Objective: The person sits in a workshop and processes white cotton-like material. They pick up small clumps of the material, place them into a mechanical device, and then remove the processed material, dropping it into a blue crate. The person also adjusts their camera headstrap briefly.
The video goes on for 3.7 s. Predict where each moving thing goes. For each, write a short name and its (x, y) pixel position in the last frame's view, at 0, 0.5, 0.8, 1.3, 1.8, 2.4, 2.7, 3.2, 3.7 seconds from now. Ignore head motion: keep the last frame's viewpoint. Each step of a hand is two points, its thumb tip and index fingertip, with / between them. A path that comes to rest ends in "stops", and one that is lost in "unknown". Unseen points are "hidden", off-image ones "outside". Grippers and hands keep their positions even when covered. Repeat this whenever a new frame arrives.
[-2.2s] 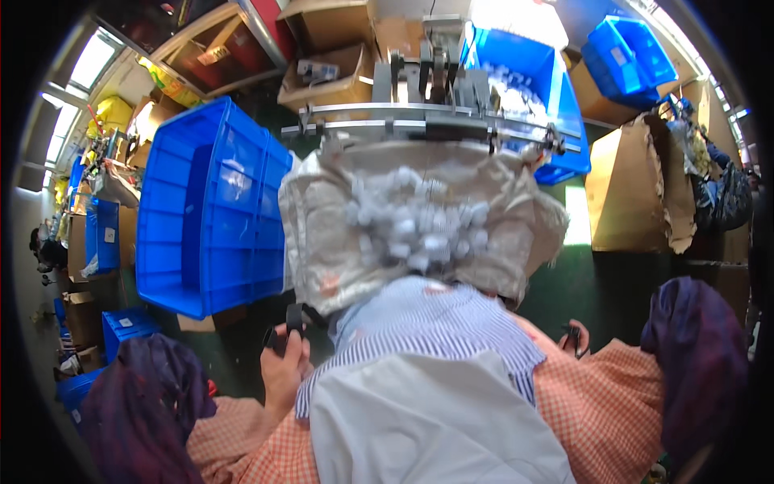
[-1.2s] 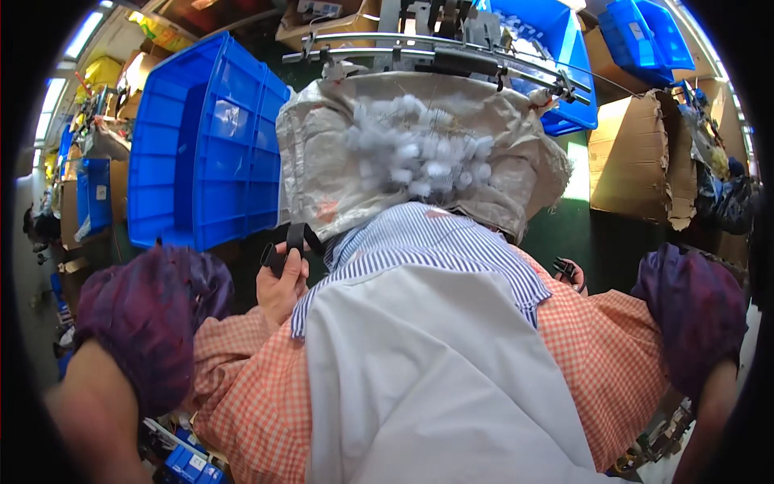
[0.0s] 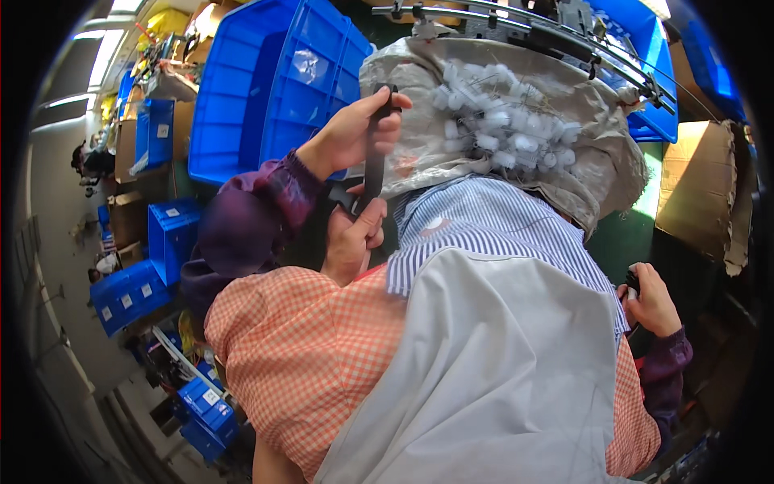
left hand: (386, 90)/(409, 106) (390, 62)/(415, 74) (512, 75)/(528, 94) (565, 109)/(570, 136) (468, 228)/(481, 204) (470, 219)/(480, 202) (477, 195)/(468, 181) (499, 204)/(493, 192) (496, 214)/(492, 201)
right hand: (633, 294)/(636, 273) (614, 249)/(603, 229) (541, 226)/(523, 202) (509, 228)/(497, 210) (515, 223)/(501, 208) (510, 220)/(499, 207) (526, 204)/(516, 191) (522, 205)/(522, 192) (503, 235)/(523, 161)

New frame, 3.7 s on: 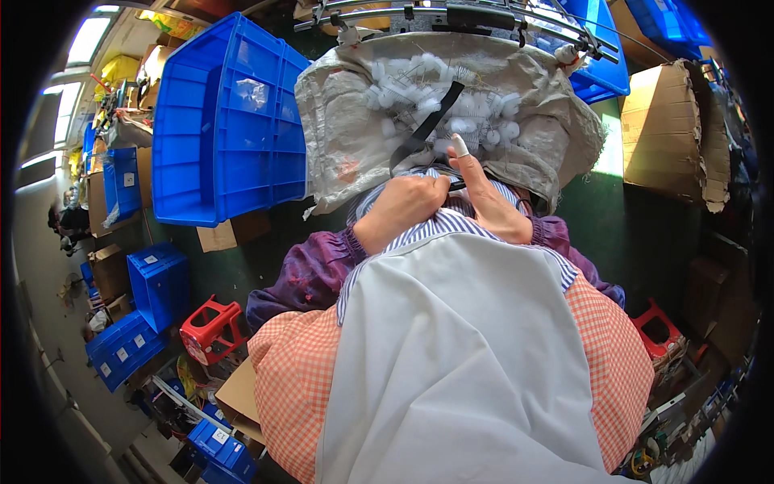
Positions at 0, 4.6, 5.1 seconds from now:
left hand: (442, 201)/(435, 189) (186, 112)/(190, 103) (389, 77)/(392, 69)

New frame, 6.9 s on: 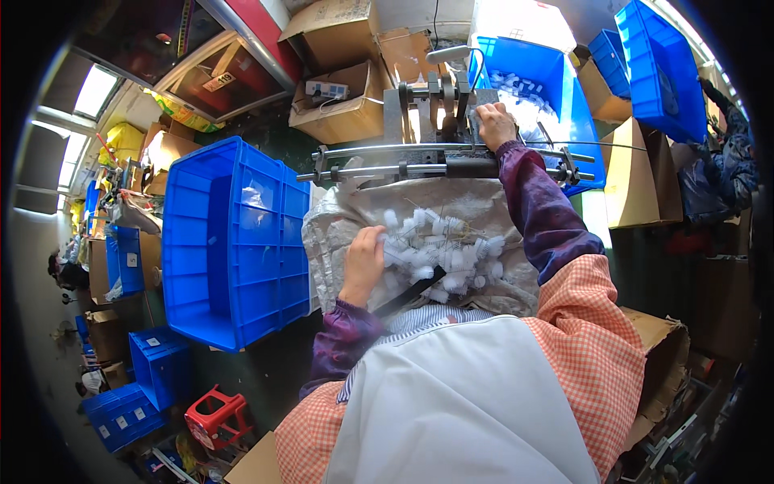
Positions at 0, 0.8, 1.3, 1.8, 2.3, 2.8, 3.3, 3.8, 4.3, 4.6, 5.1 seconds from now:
small white wire-stem brush: (473, 114) (473, 113) (477, 116) (459, 115) (494, 115) hidden hidden hidden hidden hidden hidden
small white wire-stem brush: hidden hidden hidden (361, 221) (397, 215) (445, 195) (477, 116) stops
left hand: (380, 242)/(382, 230) (379, 244)/(381, 232) (372, 239)/(372, 226) (365, 224)/(356, 217) (388, 213)/(388, 207) (435, 198)/(433, 191) (413, 244)/(408, 236) (408, 236)/(407, 233) (406, 229)/(404, 221) (399, 232)/(400, 224) (395, 237)/(394, 229)
right hand: (480, 119)/(478, 113) (475, 117)/(474, 110) (486, 126)/(492, 118) (458, 126)/(462, 117) (498, 121)/(495, 112) (489, 162)/(484, 143) (485, 121)/(483, 113) stops

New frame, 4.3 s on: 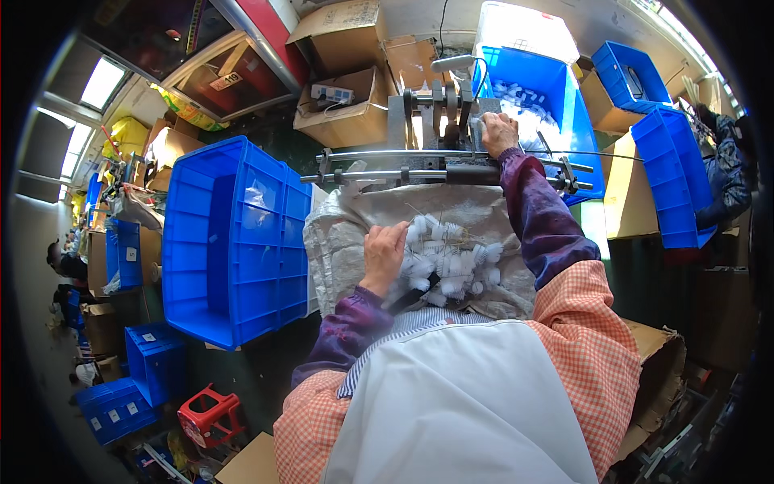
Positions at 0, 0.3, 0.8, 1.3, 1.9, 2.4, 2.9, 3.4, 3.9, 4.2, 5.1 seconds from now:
white cap: hidden hidden hidden hidden hidden hidden hidden (245, 272) (245, 272) (194, 281) (184, 301)
small white wire-stem brush: (478, 123) (477, 124) (476, 123) (478, 121) (471, 150) (412, 195) (206, 265) hidden hidden hidden hidden
left hand: (405, 233)/(405, 225) (399, 236)/(400, 228) (395, 240)/(394, 232) (447, 212)/(440, 194) (450, 172)/(446, 160) (393, 190)/(398, 189) (200, 277)/(205, 270) (248, 306)/(246, 308) (238, 298)/(236, 301) (185, 290)/(178, 291) (171, 315)/(165, 305)
right hand: (483, 127)/(484, 120) (484, 129)/(485, 120) (486, 130)/(485, 120) (483, 125)/(484, 120) (477, 147)/(471, 157) (425, 191)/(414, 197) (437, 234)/(431, 240) (451, 246)/(447, 250) (454, 247)/(450, 251) (451, 248)/(447, 252) (443, 253)/(439, 257)

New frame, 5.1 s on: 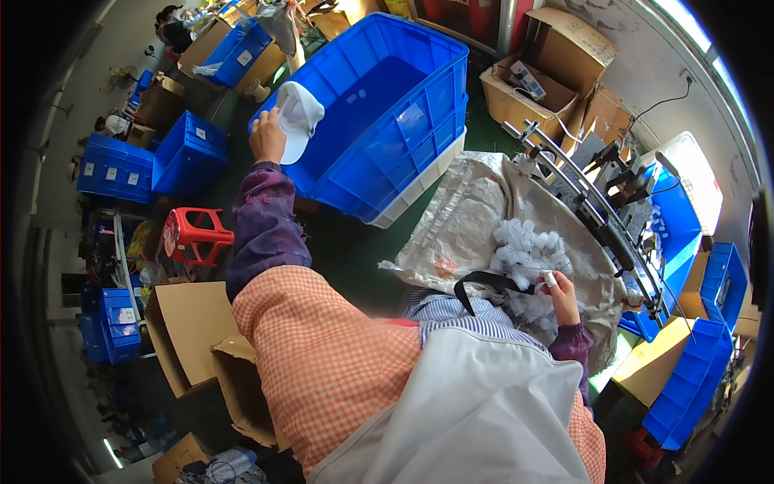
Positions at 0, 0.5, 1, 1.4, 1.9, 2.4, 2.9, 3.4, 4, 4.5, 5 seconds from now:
white cap: (298, 119) (329, 145) (332, 150) stops
small white wire-stem brush: hidden hidden hidden hidden (551, 272) (632, 214) (631, 208) (631, 211) (623, 204) (635, 219) (653, 221)
small white wire-stem brush: hidden hidden hidden hidden hidden hidden hidden hidden hidden (538, 232) (554, 238)
left hand: (270, 120)/(273, 108) (304, 155)/(301, 153) (474, 189)/(472, 183) (527, 232)/(530, 227) (540, 311)/(550, 308) (524, 247)/(525, 232) (525, 249)/(523, 242) (537, 248)/(542, 232) (536, 244)/(538, 235) (538, 235)/(540, 225) (550, 232)/(554, 225)
right hand: (547, 276)/(540, 276) (548, 277)/(541, 277) (569, 251)/(572, 245) (576, 265)/(575, 261) (559, 267)/(552, 263) (636, 220)/(639, 215) (633, 215)/(636, 211) (633, 215)/(637, 212) (622, 206)/(627, 205) (635, 224)/(638, 220) (642, 231)/(643, 225)

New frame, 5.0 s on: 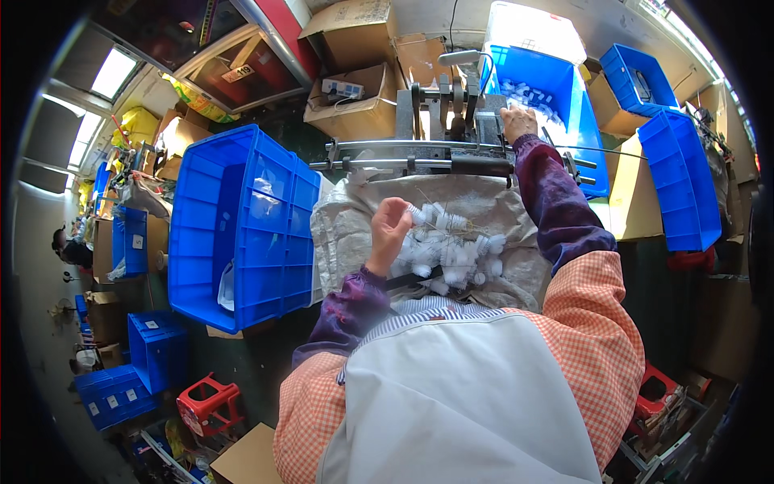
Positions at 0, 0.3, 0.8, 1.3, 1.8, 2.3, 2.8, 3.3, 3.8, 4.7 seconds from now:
small white wire-stem brush: (510, 106) (526, 93) hidden hidden hidden hidden hidden hidden hidden hidden
small white wire-stem brush: (416, 215) (434, 212) (480, 158) (481, 118) (481, 117) (482, 118) (472, 121) (493, 121) (520, 115) hidden
small white wire-stem brush: hidden hidden hidden hidden hidden hidden hidden (444, 207) (470, 191) (481, 117)
left hand: (409, 214)/(407, 206) (426, 214)/(423, 208) (455, 203)/(447, 193) (443, 207)/(442, 204) (438, 210)/(438, 207) (433, 217)/(436, 209) (429, 216)/(437, 205) (436, 207)/(437, 199) (463, 194)/(463, 185) (432, 216)/(436, 211)
right hand: (507, 125)/(505, 119) (531, 111)/(539, 104) (488, 162)/(482, 154) (488, 122)/(487, 115) (486, 120)/(488, 115) (490, 121)/(493, 113) (474, 126)/(478, 120) (495, 127)/(497, 119) (525, 126)/(532, 113) (484, 119)/(485, 114)

